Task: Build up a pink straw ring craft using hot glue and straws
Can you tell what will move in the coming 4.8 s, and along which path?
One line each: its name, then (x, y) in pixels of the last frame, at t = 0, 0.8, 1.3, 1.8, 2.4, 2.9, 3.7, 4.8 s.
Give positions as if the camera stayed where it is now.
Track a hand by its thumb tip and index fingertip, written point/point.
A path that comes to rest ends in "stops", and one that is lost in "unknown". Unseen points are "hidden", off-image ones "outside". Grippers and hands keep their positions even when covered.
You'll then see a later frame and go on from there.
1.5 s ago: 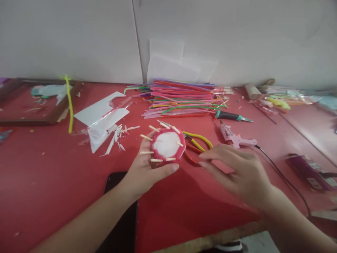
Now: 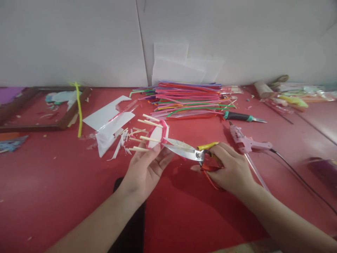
pink ring craft with wooden sticks: (157, 136) (158, 137) (158, 138) (158, 139) (185, 166) (188, 162) (186, 163) (170, 144)
scissors with yellow and red handles: (200, 155) (201, 156) (201, 159) (204, 145) (207, 145) stops
left hand: (161, 144)/(153, 144) (162, 144)/(155, 140) (164, 145)/(155, 145) (169, 150)/(156, 137) (197, 199)/(181, 141) (193, 194)/(178, 140) (197, 197)/(173, 147) (183, 164)/(163, 130)
right hand: (199, 159)/(206, 157) (201, 158)/(213, 165) (198, 164)/(206, 165) (205, 151)/(210, 151) (206, 180)/(201, 167) (208, 179)/(204, 176) (209, 173)/(203, 167) (254, 142)/(249, 132)

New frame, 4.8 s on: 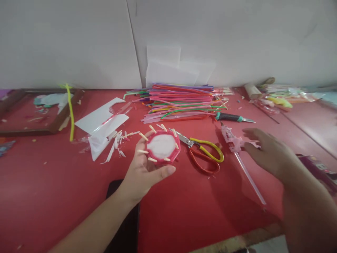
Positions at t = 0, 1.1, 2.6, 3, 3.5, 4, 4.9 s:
pink ring craft with wooden sticks: (163, 146) (161, 142) (161, 143) (161, 143) (163, 144) (138, 135) (137, 134)
pink hot glue gun: (234, 142) (227, 171) (221, 170) (222, 167) (224, 162) (235, 149) (239, 151)
left hand: (175, 165)/(156, 132) (169, 156)/(154, 129) (169, 159)/(156, 134) (168, 158)/(154, 133) (170, 159)/(155, 132) (151, 142)/(137, 135) (147, 142)/(135, 144)
right hand: (242, 141)/(239, 132) (209, 165)/(205, 165) (211, 170)/(207, 166) (211, 166)/(210, 165) (212, 163)/(210, 160) (251, 149)/(236, 141) (171, 145)/(163, 146)

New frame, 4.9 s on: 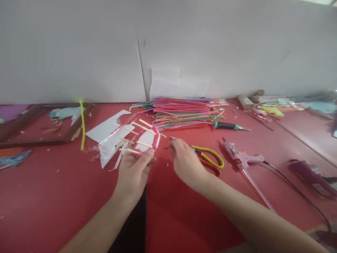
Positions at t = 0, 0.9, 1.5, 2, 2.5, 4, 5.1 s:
pink ring craft with wooden sticks: (147, 141) (171, 158) (173, 158) (173, 157) (174, 158) (162, 148) (173, 159)
left hand: (156, 148)/(145, 150) (179, 169)/(165, 143) (182, 170)/(169, 144) (182, 169)/(168, 143) (180, 169)/(171, 144) (173, 160)/(161, 139) (179, 177)/(172, 147)
right hand: (175, 152)/(167, 152) (196, 167)/(192, 169) (190, 172)/(186, 174) (190, 171)/(184, 174) (189, 170)/(187, 171) (189, 164)/(187, 156) (193, 163)/(194, 164)

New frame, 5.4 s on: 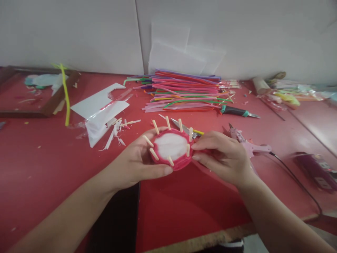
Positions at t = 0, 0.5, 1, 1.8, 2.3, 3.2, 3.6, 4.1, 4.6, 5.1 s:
pink ring craft with wooden sticks: (172, 148) (173, 153) (173, 152) (180, 141) (181, 140) (176, 143) (177, 142) (177, 139) (176, 144) (174, 146)
left hand: (176, 170)/(173, 131) (174, 176)/(175, 136) (173, 180)/(176, 135) (175, 165)/(159, 127) (168, 158)/(162, 149) (185, 180)/(159, 131) (179, 172)/(164, 128) (174, 157)/(167, 126) (179, 167)/(165, 128) (177, 181)/(164, 126)
right hand: (193, 154)/(191, 152) (192, 161)/(183, 158) (191, 162)/(182, 159) (198, 152)/(192, 151) (197, 156)/(192, 155) (190, 160)/(186, 163) (191, 159)/(189, 160) (190, 152)/(188, 147) (190, 158)/(186, 156) (187, 168)/(186, 161)

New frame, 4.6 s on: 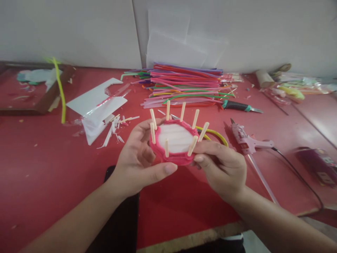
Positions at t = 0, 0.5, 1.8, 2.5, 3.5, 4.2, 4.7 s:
pink ring craft with wooden sticks: (175, 141) (174, 143) (172, 143) (128, 113) (143, 123) (171, 144) (173, 148)
left hand: (179, 165)/(164, 124) (177, 179)/(163, 122) (181, 175)/(171, 125) (142, 121)/(126, 109) (157, 141)/(137, 111) (177, 169)/(162, 123) (179, 172)/(165, 125)
right hand: (190, 155)/(186, 153) (187, 165)/(186, 159) (182, 164)/(183, 154) (174, 171)/(177, 145) (180, 129)/(172, 132) (187, 162)/(184, 152) (188, 166)/(184, 158)

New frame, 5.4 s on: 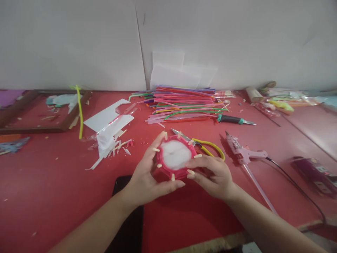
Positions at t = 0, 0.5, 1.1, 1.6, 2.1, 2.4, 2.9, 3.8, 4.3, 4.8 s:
pink ring craft with wooden sticks: (176, 156) (172, 159) (166, 153) (162, 149) (159, 146) (161, 147) (159, 146) (161, 151) stops
pink hot glue gun: (241, 151) (241, 151) (241, 151) (241, 151) (241, 151) (242, 151) (268, 122) (222, 177) stops
left hand: (181, 183)/(166, 134) (183, 185)/(164, 139) (178, 170)/(159, 133) (174, 162)/(158, 131) (172, 160)/(153, 128) (171, 161)/(154, 131) (169, 162)/(153, 133) (173, 168)/(154, 134) stops
right hand: (187, 174)/(185, 168) (185, 179)/(181, 173) (188, 169)/(187, 165) (187, 175)/(185, 174) (186, 179)/(182, 175) (254, 150)/(253, 157) (258, 134)/(260, 131) (208, 175)/(202, 169) (212, 173)/(208, 171) (213, 171)/(211, 171)

